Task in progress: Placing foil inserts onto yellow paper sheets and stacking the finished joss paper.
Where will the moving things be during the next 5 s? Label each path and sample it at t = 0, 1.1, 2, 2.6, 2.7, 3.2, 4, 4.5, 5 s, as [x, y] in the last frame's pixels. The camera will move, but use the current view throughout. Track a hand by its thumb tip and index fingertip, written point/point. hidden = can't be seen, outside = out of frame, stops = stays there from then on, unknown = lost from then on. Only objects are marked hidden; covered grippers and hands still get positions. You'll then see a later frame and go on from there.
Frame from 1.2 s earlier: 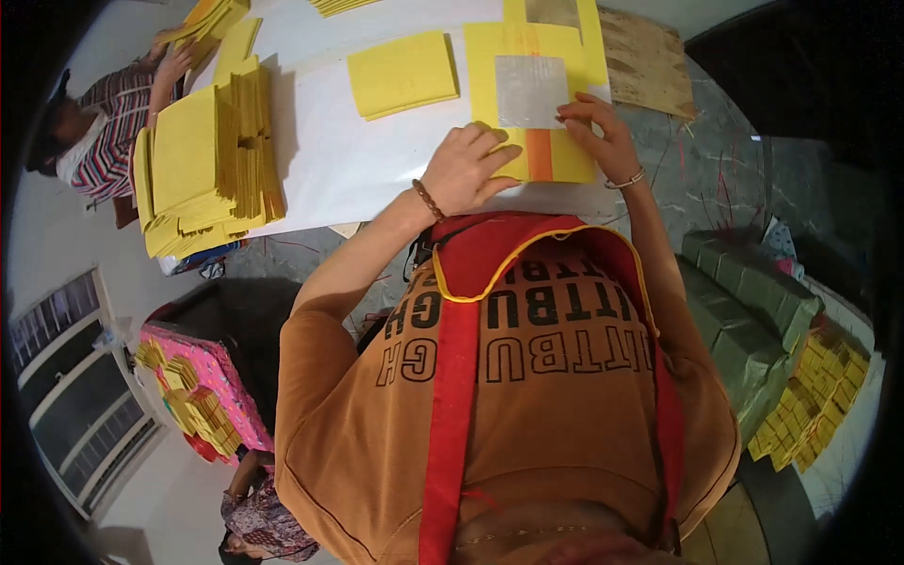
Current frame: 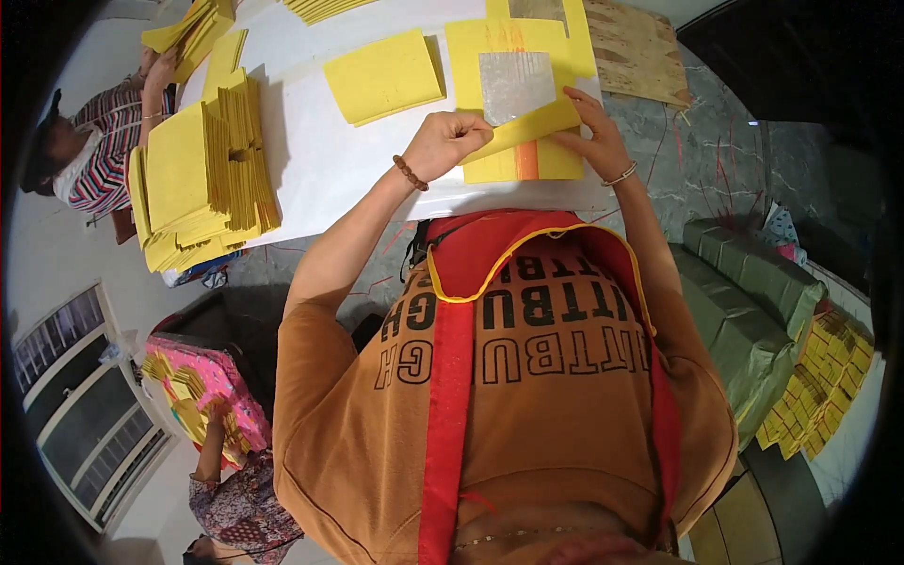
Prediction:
yellow joss paper sheet with silver foil: [518, 102] [514, 91] [513, 88] [507, 86] [454, 84] [395, 80] [392, 79] [382, 73] [382, 73]
left hand: [488, 139]/[487, 143] [469, 103]/[459, 104] [527, 152]/[533, 107] [503, 110]/[515, 73] [445, 109]/[455, 67] [402, 102]/[413, 69] [408, 119]/[409, 73] [450, 125]/[455, 86] [501, 164]/[500, 157]
right hand: [562, 129]/[555, 109] [556, 105]/[570, 75] [534, 147]/[547, 100] [616, 108]/[610, 84] [614, 110]/[605, 92] [588, 121]/[583, 105] [585, 118]/[583, 104] [560, 141]/[562, 125] [575, 127]/[560, 126]

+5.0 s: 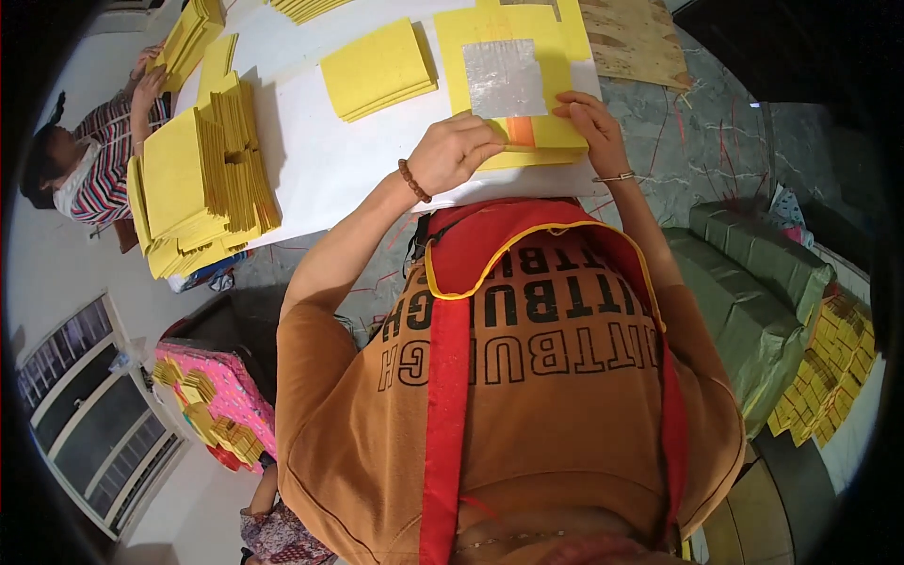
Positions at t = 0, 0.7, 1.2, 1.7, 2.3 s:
yellow joss paper sheet with silver foil: [506, 82] [505, 81] [505, 80] [509, 112] [506, 81]
left hand: [497, 152]/[496, 145] [492, 139]/[491, 142] [489, 153]/[497, 128] [460, 144]/[469, 131] [460, 100]/[451, 115]
right hand: [571, 110]/[557, 110] [584, 109]/[558, 110] [559, 131]/[556, 113] [561, 148]/[557, 131] [544, 90]/[553, 60]

